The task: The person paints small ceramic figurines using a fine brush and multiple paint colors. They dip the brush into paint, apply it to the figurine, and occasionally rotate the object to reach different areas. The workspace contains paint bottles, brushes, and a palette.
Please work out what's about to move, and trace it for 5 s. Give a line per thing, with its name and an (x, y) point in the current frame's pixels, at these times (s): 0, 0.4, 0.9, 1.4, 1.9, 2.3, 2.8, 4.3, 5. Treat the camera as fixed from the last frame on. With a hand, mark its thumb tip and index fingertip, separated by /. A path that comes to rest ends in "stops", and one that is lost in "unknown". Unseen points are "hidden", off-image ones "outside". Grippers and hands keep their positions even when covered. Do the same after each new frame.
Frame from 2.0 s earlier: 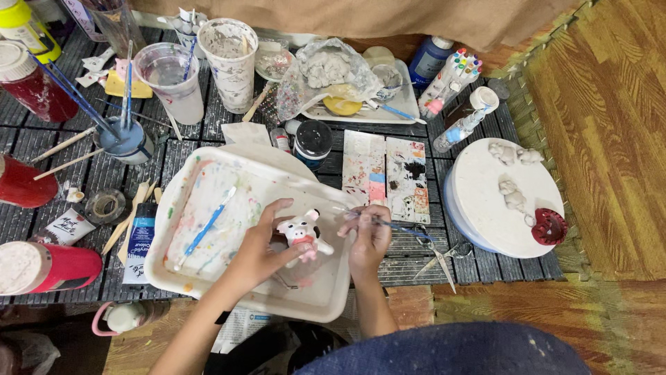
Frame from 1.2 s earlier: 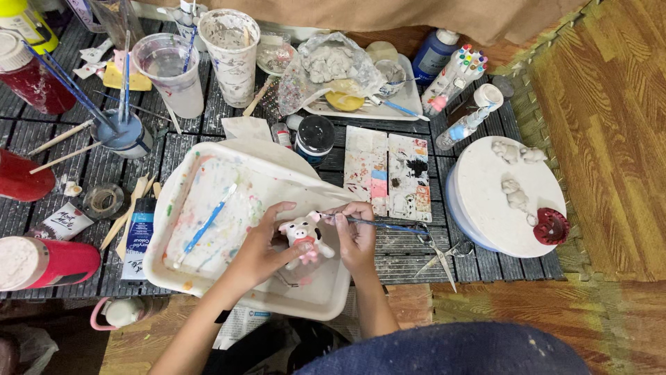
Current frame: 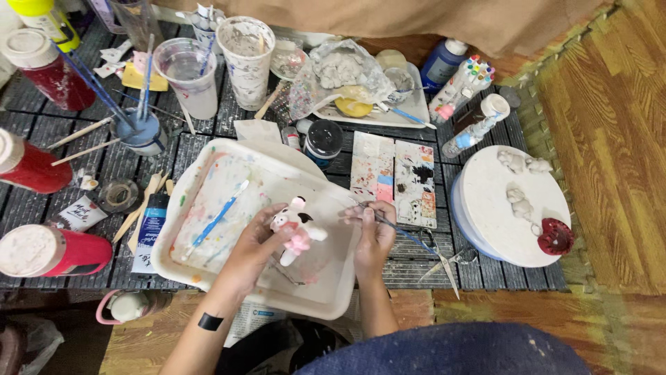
white, pink and black cow figurine: (295, 229) (273, 234) (271, 233) (274, 233) (266, 232) (250, 232) (194, 240) (159, 245) (166, 247)
thin blue detail brush: (395, 228) (392, 228) (325, 286) (335, 301) (321, 288) (391, 272) (383, 279) hidden hidden
left hand: (287, 232)/(287, 211) (247, 222)/(282, 217) (247, 224)/(277, 218) (249, 224)/(280, 218) (246, 222)/(282, 220) (227, 223)/(272, 213) (155, 236)/(204, 203) (120, 248)/(165, 215) (128, 251)/(173, 218)
right hand: (368, 210)/(369, 205) (368, 210)/(370, 206) (299, 265)/(306, 258) (316, 257)/(317, 252) (298, 273)/(300, 258) (373, 235)/(378, 229) (368, 250)/(366, 242) (138, 75)/(119, 59) (110, 94)/(119, 78)

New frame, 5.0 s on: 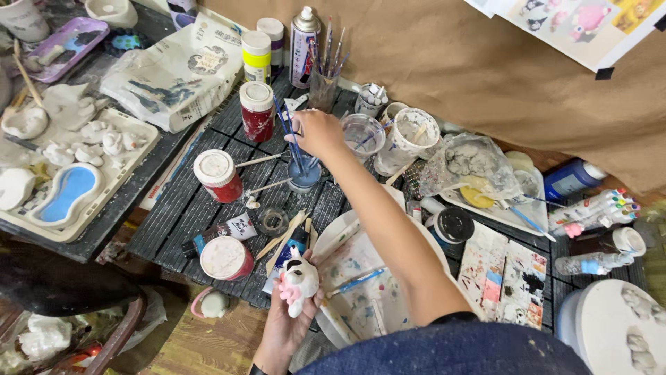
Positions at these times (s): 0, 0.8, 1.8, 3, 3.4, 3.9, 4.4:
white, pink and black cow figurine: (298, 282) (294, 296) (320, 268) (389, 301) (384, 306) (383, 305) (391, 295)
long dark blue flat brush: (293, 141) (375, 104) (425, 188) (559, 365) (554, 358) (548, 336) (552, 341)
left hand: (272, 276)/(307, 256) (266, 287)/(303, 266) (297, 259)/(326, 245) (381, 282)/(405, 282) (375, 290)/(392, 279) (374, 287)/(392, 279) (381, 278)/(397, 274)
right hand: (290, 139)/(300, 128) (370, 104)/(374, 103) (409, 187)/(414, 184) (541, 351)/(540, 352) (533, 342)/(533, 341) (533, 326)/(532, 326) (552, 336)/(539, 334)

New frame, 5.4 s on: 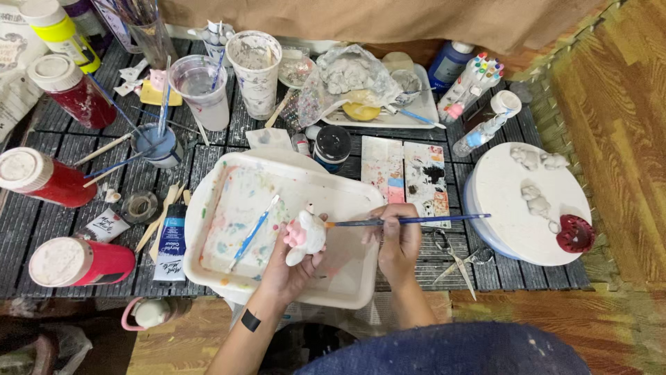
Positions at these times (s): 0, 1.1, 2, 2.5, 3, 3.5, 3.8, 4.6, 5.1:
long dark blue flat brush: (406, 220) (412, 217) (380, 243) (384, 246) (464, 234) (422, 217) (436, 197) (406, 258) (413, 273)
right hand: (387, 222)/(380, 223) (393, 216)/(385, 217) (360, 239)/(357, 237) (370, 243)/(365, 242) (456, 226)/(455, 226) (413, 215)/(415, 216) (424, 197)/(420, 202) (380, 251)/(376, 250) (379, 254)/(380, 248)

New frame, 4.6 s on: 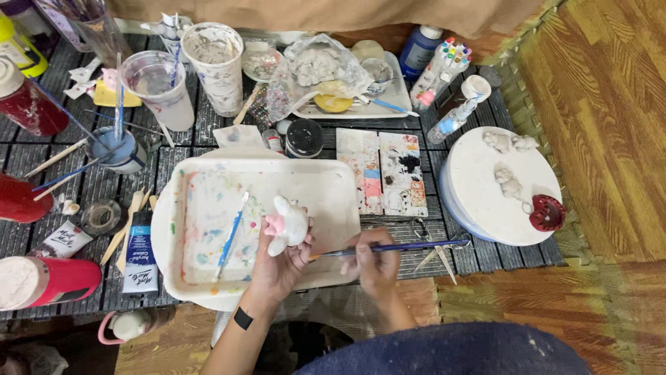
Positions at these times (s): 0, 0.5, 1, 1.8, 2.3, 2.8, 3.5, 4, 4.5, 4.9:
white, pink and black cow figurine: (287, 224) (291, 227) (290, 228) (287, 228) (286, 231) (286, 231) (289, 225) (294, 225) (298, 227) (300, 229)
long dark blue flat brush: (387, 248) (394, 263) (391, 248) (440, 253) (418, 249) (435, 221) (409, 208) (392, 249) (372, 247) (379, 240)
right hand: (360, 243)/(356, 243) (360, 247)/(360, 240) (371, 243)/(375, 236) (415, 231)/(420, 230) (400, 234)/(405, 231) (407, 216)/(411, 217) (394, 205)/(396, 205) (354, 249)/(354, 245) (332, 248)/(332, 246) (340, 238)/(343, 237)

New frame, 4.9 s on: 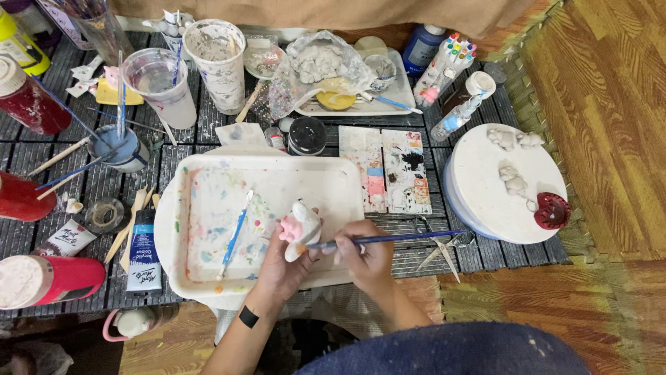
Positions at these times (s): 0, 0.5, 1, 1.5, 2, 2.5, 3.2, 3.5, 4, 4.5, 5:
long dark blue flat brush: (380, 240) (373, 269) (376, 273) (397, 273) (370, 278) (392, 259) (400, 226) (404, 215) (407, 226) (473, 247) (437, 251)
right hand: (341, 238)/(344, 237) (337, 246)/(339, 242) (336, 249)/(335, 242) (361, 248)/(355, 244) (343, 255)/(338, 250) (356, 232)/(346, 229) (369, 219)/(358, 219) (374, 208)/(362, 214) (386, 219)/(374, 220) (441, 219)/(443, 219) (425, 234)/(430, 235)

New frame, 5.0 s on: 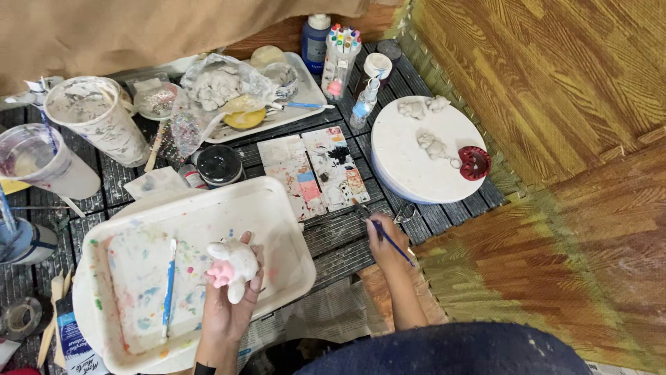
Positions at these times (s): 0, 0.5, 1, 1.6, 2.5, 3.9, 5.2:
white, pink and black cow figurine: (233, 268) (235, 266) (242, 263) (241, 264) (230, 259) (248, 258) (233, 249)
long dark blue flat brush: (383, 232) (416, 243) (361, 205) (338, 196) (334, 261) (344, 258) (319, 273)
left hand: (207, 270)/(243, 237) (209, 266)/(244, 238) (214, 265)/(243, 238) (210, 260)/(245, 233) (209, 255)/(253, 248) (221, 258)/(252, 245) (212, 253)/(254, 241)
right hand: (368, 220)/(373, 219) (390, 220)/(392, 221) (343, 204)/(348, 203) (325, 200)/(328, 200) (294, 263)/(294, 257) (305, 251)/(298, 251) (290, 276)/(282, 274)

